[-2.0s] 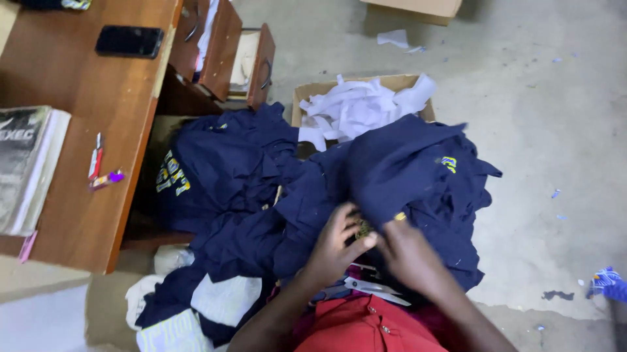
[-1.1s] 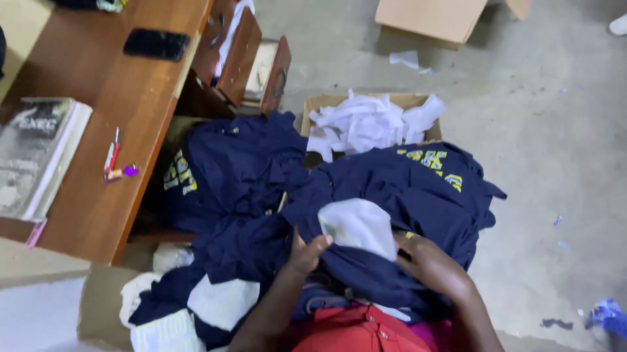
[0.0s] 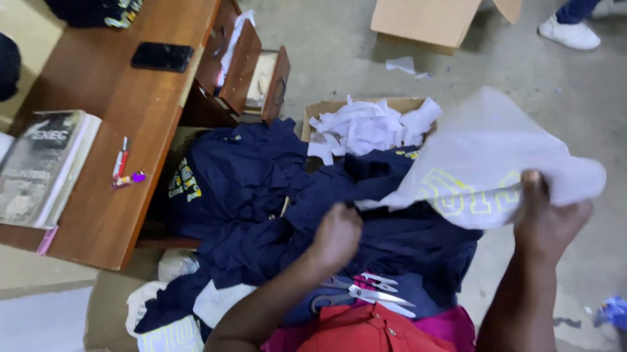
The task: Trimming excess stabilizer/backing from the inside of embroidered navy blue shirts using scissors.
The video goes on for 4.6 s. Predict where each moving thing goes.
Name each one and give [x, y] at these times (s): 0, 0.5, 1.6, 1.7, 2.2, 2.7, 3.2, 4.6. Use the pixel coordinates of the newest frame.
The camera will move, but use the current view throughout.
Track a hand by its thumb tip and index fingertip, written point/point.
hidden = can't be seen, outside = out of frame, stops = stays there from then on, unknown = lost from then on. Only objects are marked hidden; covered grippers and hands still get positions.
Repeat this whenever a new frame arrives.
navy embroidered shirt with white backing: [411, 215] [405, 217] [379, 223] [382, 223] [386, 225] [378, 231] [367, 237] [354, 236]
left hand: [355, 226]/[353, 223] [366, 192]/[370, 195] [376, 221]/[371, 218] [378, 227]/[363, 219] [378, 222]/[382, 219] [365, 236]/[371, 230] [346, 215]/[348, 214] [420, 234]/[410, 225]
right hand: [527, 176]/[536, 170] [459, 201]/[511, 181] [440, 221]/[448, 242] [451, 220]/[453, 240] [461, 220]/[469, 234] [431, 213]/[443, 220] [412, 215]/[412, 218] unknown

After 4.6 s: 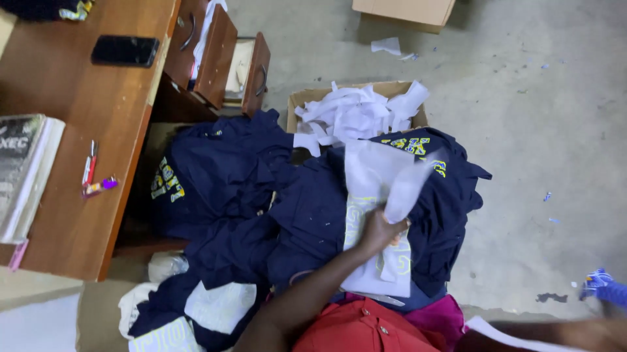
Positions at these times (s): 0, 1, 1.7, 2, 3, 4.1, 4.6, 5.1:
navy embroidered shirt with white backing: [343, 230] [365, 208] [358, 216] [350, 233] [371, 217] [376, 200] [381, 194] [380, 196]
large dark-handled scissors: [377, 297] [377, 297] [377, 297] [377, 297] [377, 297] [353, 278] [316, 257] [372, 267]
torn white backing strip: [409, 186] [333, 112] hidden hidden hidden hidden hidden hidden
left hand: [408, 223]/[398, 214] [353, 105]/[350, 114] [370, 206]/[378, 196] [308, 194]/[306, 185] [311, 210]/[311, 206] [321, 292]/[323, 273] [308, 302]/[324, 283] [363, 305]/[352, 291]

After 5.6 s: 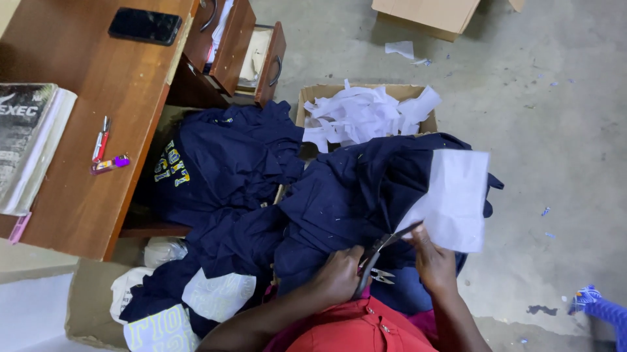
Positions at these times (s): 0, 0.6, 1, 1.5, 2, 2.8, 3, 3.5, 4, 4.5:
navy embroidered shirt with white backing: [382, 205] [375, 211] [375, 208] [368, 205] [379, 215] [373, 218] [374, 218] [358, 217] [361, 210] [358, 215]
large dark-handled scissors: [378, 249] [383, 242] [386, 238] [376, 238] [338, 201] [393, 250] [388, 248] [367, 234] [323, 196] [338, 219]
cut white backing scraps: hidden hidden hidden hidden [415, 233] [478, 224] [483, 238] [444, 270] [446, 240] [426, 217]
left hand: [369, 279]/[363, 267] [378, 272]/[364, 264] [377, 268]/[367, 263] [379, 272]/[370, 268] [352, 217]/[347, 208] [388, 279]/[384, 273] [385, 279]/[382, 271] [383, 257]/[383, 247] [353, 232]/[349, 222] [364, 247]/[348, 220]
right hand: [418, 229]/[406, 236] [413, 241]/[408, 271] [410, 242]/[404, 259] [388, 244]/[383, 236] [399, 255]/[398, 242] [496, 211]/[507, 187] [487, 199]/[494, 172] [434, 225]/[427, 210] [423, 221]/[426, 201] [423, 221]/[416, 214]

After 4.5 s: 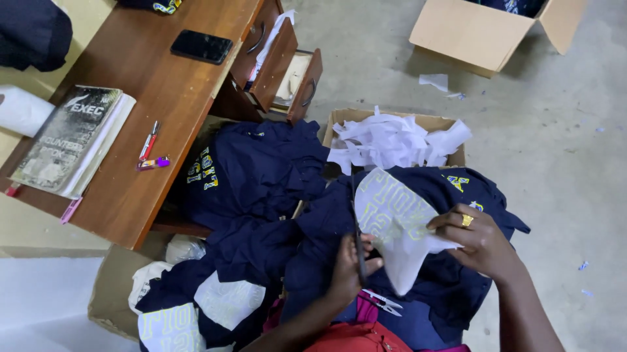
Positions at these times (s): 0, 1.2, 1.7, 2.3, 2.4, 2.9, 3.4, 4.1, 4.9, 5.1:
navy embroidered shirt with white backing: [377, 235] [373, 225] [369, 227] [373, 229] [374, 230] [372, 221] [367, 216] [362, 222] stops
large dark-handled scissors: [358, 235] [351, 180] [343, 192] [378, 198] [375, 188] [379, 265] [373, 273] [375, 263] [372, 257] [367, 251]
cut white backing scraps: [446, 241] [434, 292] [424, 301] [446, 331] [450, 339] [414, 295] [415, 282] [377, 306] [374, 291] [368, 298]
left hand: [381, 266]/[367, 238] [355, 208]/[349, 192] [363, 221]/[361, 208] [384, 217]/[380, 206] [385, 212]/[381, 201] [365, 299]/[363, 290] [363, 313]/[361, 308] [346, 295]/[348, 291] [360, 292]/[356, 288] [360, 286]/[364, 271]
right hand: [442, 244]/[436, 237] [434, 248]/[438, 248] [409, 266]/[404, 257] [429, 277]/[428, 283] [429, 282]/[428, 293] [431, 245]/[412, 233] [418, 255]/[403, 250] [392, 260]/[384, 260] [381, 270]/[379, 265] [378, 271]/[377, 263]

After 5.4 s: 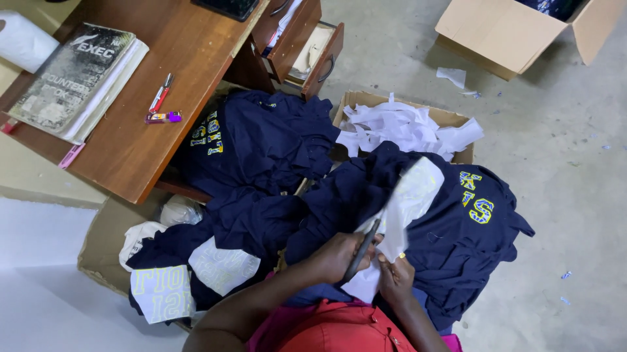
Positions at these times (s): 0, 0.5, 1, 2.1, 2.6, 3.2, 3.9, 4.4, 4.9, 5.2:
navy embroidered shirt with white backing: [367, 205] [378, 210] [245, 229] [240, 244] stops
navy ISK LIONS shirt: [470, 215] [470, 215] [470, 215] [424, 212] [449, 227] [445, 231] [450, 234] [455, 241] [438, 231] [433, 232]
large dark-handled scissors: [364, 246] [393, 165] [80, 244] [357, 161] [419, 183] [387, 161] [403, 169] [423, 155] [398, 233] [409, 254]
cut white backing scraps: [365, 282] [403, 269] [451, 255] [432, 132] hidden hidden hidden hidden hidden hidden
left hand: [366, 261]/[376, 244] [390, 199]/[373, 185] [169, 257]/[171, 225] [349, 179]/[351, 163] [420, 187]/[422, 184] [377, 176]/[371, 176] [397, 183]/[384, 183] [404, 184]/[394, 181] [385, 250]/[378, 253] [387, 267]/[385, 269]
right hand: [380, 258]/[379, 251] [429, 258]/[422, 247] [459, 260]/[454, 251] [470, 184]/[480, 189] [517, 249]/[505, 246] [505, 274]/[497, 273] [505, 283]/[497, 277] [509, 287]/[505, 280] [508, 279]/[498, 276] [510, 279]/[503, 278]

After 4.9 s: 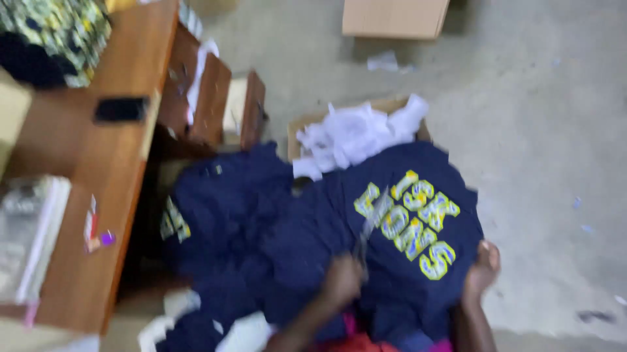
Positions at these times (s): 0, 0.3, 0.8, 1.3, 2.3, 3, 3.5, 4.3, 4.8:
navy ISK LIONS shirt: [387, 235] [383, 238] [400, 238] [385, 239] [380, 235] [385, 236] [375, 237] [373, 250] [380, 243]
large dark-handled scissors: [362, 244] [380, 260] [369, 283] [363, 331] stops
small silver thread snips: hidden hidden hidden hidden [430, 236] [438, 252] [425, 298] [413, 215] [408, 238]
left hand: [355, 266]/[350, 271] [363, 282]/[362, 284] [338, 304]/[343, 292] [353, 319]/[359, 311] [420, 250]/[422, 230] [414, 260]/[432, 247] [434, 324]/[437, 284] [408, 230]/[426, 216] [412, 251]/[405, 221]
right hand: [481, 252]/[473, 251] [484, 250]/[478, 251] [539, 243]/[531, 239] [444, 236]/[449, 234] [448, 250]/[447, 241] [448, 273]/[459, 256] [446, 279]/[455, 256] [442, 280]/[448, 260] [446, 251]/[442, 239]

